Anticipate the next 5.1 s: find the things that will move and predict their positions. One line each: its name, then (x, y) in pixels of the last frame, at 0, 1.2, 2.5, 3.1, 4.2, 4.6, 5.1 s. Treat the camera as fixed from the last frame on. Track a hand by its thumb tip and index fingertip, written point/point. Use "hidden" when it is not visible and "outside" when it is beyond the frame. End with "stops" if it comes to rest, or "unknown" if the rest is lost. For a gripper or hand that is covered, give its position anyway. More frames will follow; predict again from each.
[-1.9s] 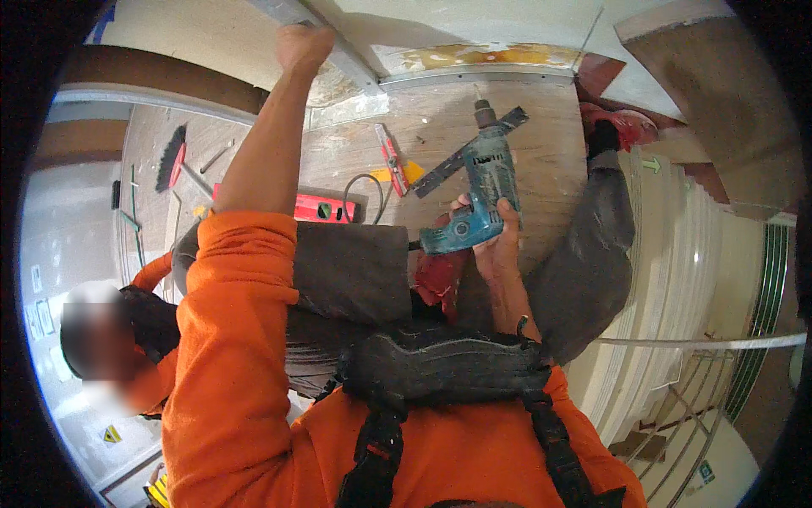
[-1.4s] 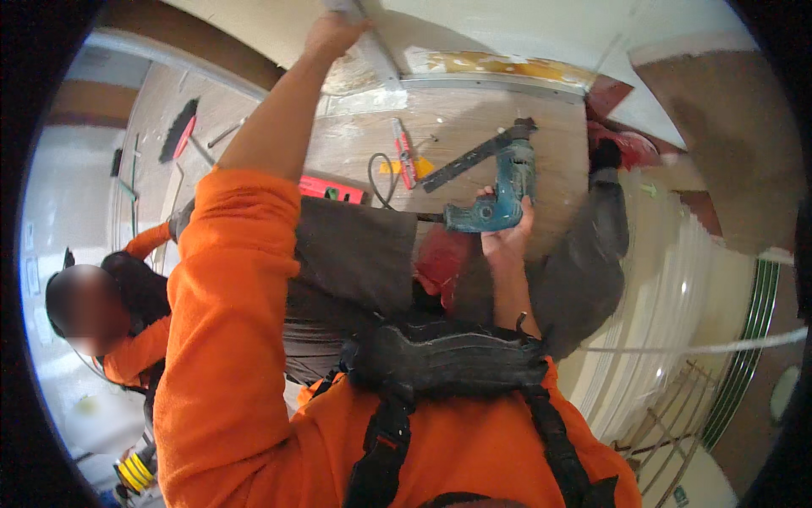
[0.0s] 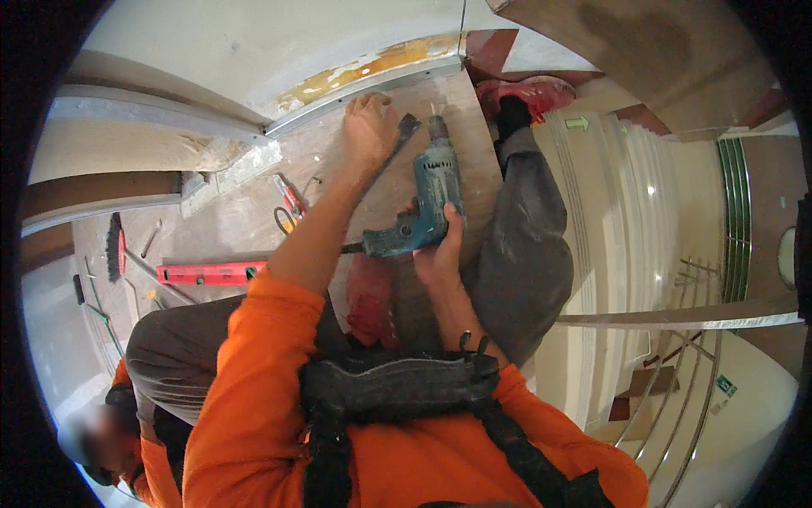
teal electric drill: (435, 193) (456, 158) (450, 158) (454, 163) (455, 165) (456, 163) (447, 162)
left hand: (396, 116)/(383, 96) (466, 103)/(453, 126) (466, 117)/(435, 118) (470, 115)/(440, 130) (472, 117)/(430, 124) (460, 125)/(424, 124) (323, 110)/(308, 110)
right hand: (452, 204)/(423, 197) (479, 162)/(441, 153) (482, 162)/(438, 151) (486, 166)/(440, 152) (487, 170)/(445, 159) (486, 170)/(443, 155) (478, 171)/(435, 158)

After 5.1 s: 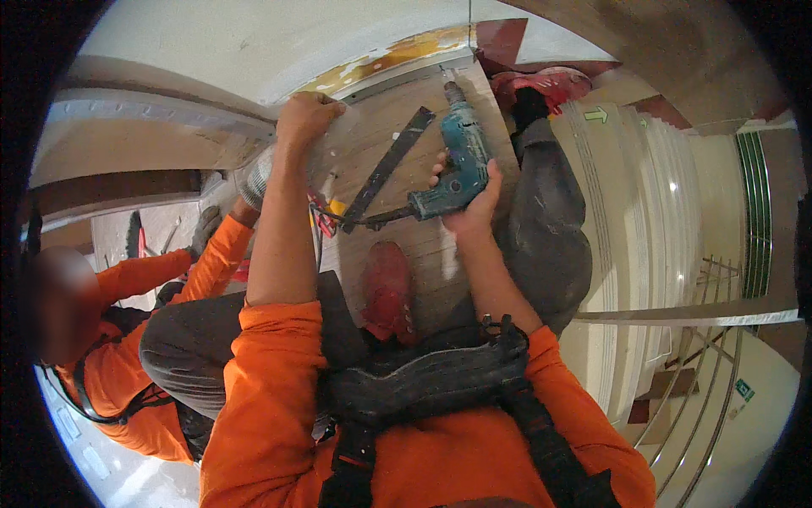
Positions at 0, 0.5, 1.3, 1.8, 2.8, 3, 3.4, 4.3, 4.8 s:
teal electric drill: (464, 152) (466, 172) (463, 168) (465, 169) (458, 167) (456, 166) (396, 170) (364, 178) (361, 180)
small gray metal plate: (340, 109) (449, 28) (459, 39) (454, 49) stops
left hand: (341, 104)/(327, 104) (442, 38)/(434, 31) (444, 37)/(431, 36) (434, 38)/(428, 36) (425, 84)/(427, 53) (422, 91)/(414, 64) (388, 111)/(384, 139) (376, 124)/(354, 142) (376, 126)/(351, 142)
right hand: (496, 161)/(453, 149) (496, 179)/(455, 170) (491, 174)/(453, 166) (492, 173)/(454, 166) (480, 178)/(453, 183) (480, 177)/(450, 181) (411, 174)/(380, 176) (374, 183)/(345, 177) (378, 185)/(349, 178)

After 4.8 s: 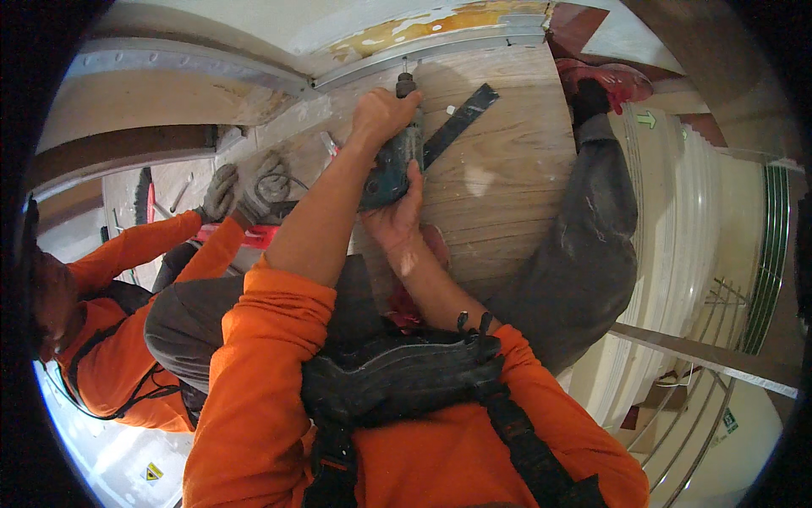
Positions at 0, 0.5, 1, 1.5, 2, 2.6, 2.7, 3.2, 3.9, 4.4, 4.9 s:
teal electric drill: (397, 152) (400, 155) (470, 152) (521, 145) (520, 142) (525, 142) (527, 142) (531, 147) (520, 162) stops
left hand: (419, 94)/(387, 108) (417, 96)/(387, 110) (492, 91)/(464, 111) (529, 78)/(510, 98) (521, 87)/(515, 82) (532, 81)/(513, 86) (535, 82)/(513, 86) (509, 75)/(496, 63) (468, 45)/(467, 26) (473, 48)/(472, 30) (469, 62)/(471, 29)
right hand: (418, 161)/(384, 150) (416, 162)/(381, 153) (488, 166)/(457, 150) (546, 151)/(511, 138) (553, 147)/(515, 139) (559, 146)/(520, 140) (559, 147)/(519, 140) (557, 155)/(517, 141) (531, 178)/(502, 200) (554, 40)/(553, 28) (540, 22)/(534, 13)

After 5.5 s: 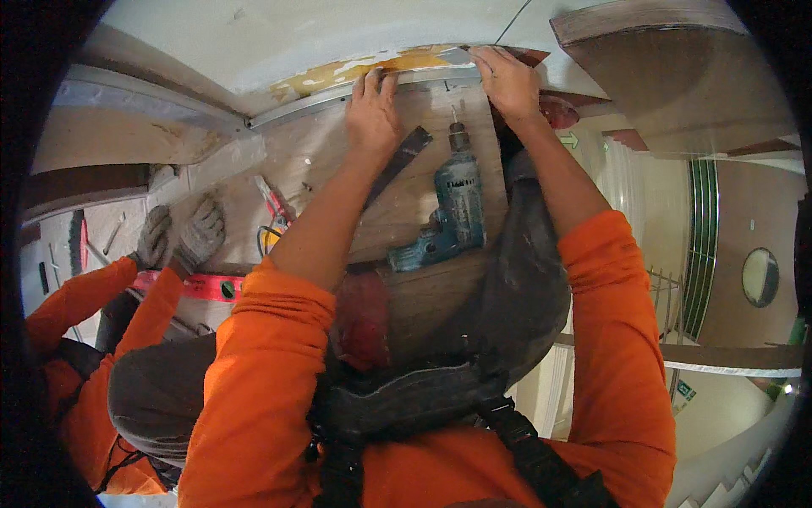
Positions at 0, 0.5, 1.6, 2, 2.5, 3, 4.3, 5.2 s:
small gray metal plate: (457, 56) (458, 59) (466, 116) (466, 116) (466, 116) (466, 116) (467, 62) (465, 59)
left hand: (388, 101)/(393, 73) (384, 110)/(391, 71) (443, 82)/(437, 91) (420, 74)/(411, 87) (419, 76)/(417, 87) (409, 96)/(414, 72) (409, 104)/(417, 70) (410, 107)/(417, 70)
right hand: (478, 60)/(474, 49) (484, 66)/(477, 55) (483, 86)/(491, 87) (467, 70)/(471, 74) (469, 69)/(467, 72) (488, 77)/(493, 76) (481, 56)/(469, 45) (471, 58)/(478, 44)

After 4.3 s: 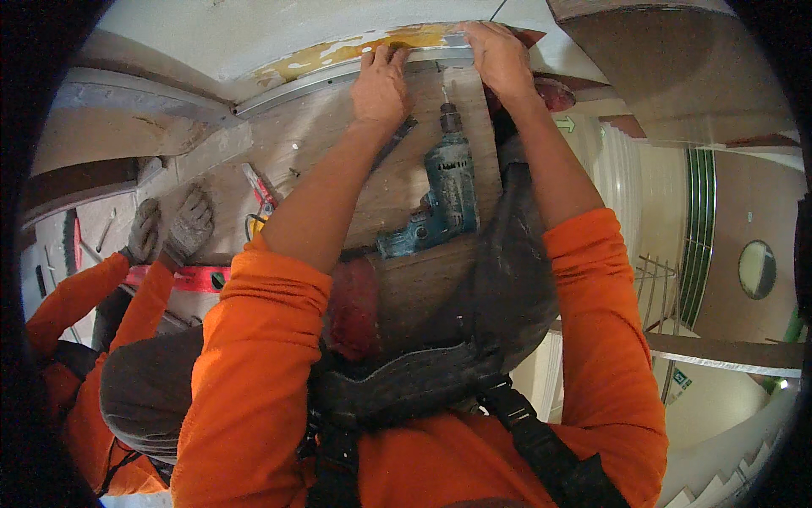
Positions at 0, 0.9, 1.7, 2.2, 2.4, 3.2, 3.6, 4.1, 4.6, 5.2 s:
small gray metal plate: (457, 41) (455, 38) (469, 42) (494, 45) (493, 45) (484, 43) (440, 109) (440, 109) (440, 109) (457, 83)
right hand: (473, 36)/(459, 25) (461, 37)/(470, 23) (479, 42)/(484, 33) (506, 49)/(503, 41) (505, 49)/(504, 43) (501, 45)/(496, 32) (478, 60)/(481, 59) (463, 49)/(464, 55) (462, 51)/(461, 57) (461, 88)/(465, 79)

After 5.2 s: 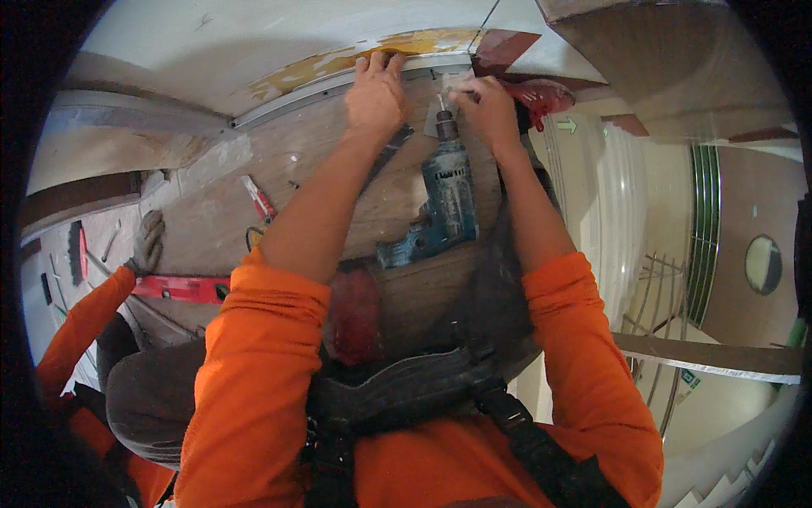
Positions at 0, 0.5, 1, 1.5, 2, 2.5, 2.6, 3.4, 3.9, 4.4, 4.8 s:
small gray metal plate: (454, 89) (463, 97) (455, 43) (449, 43) (453, 47) (454, 46) (454, 45) (442, 45) stops
left hand: (392, 86)/(402, 57) (398, 87)/(407, 56) (404, 97)/(407, 55) (396, 92)/(404, 56) (402, 94)/(407, 57) (401, 92)/(408, 58) (406, 87)/(413, 55) (408, 66)/(419, 40) (414, 67)/(429, 46) (421, 73)/(433, 52) (426, 131)/(402, 122)
right hand: (459, 94)/(463, 85) (477, 99)/(481, 85) (472, 43)/(474, 33) (468, 48)/(467, 33) (478, 61)/(473, 40) (476, 57)/(474, 37) (477, 54)/(480, 39) (465, 47)/(461, 34) (459, 55)/(453, 36) (461, 64)/(457, 44) (500, 151)/(515, 141)

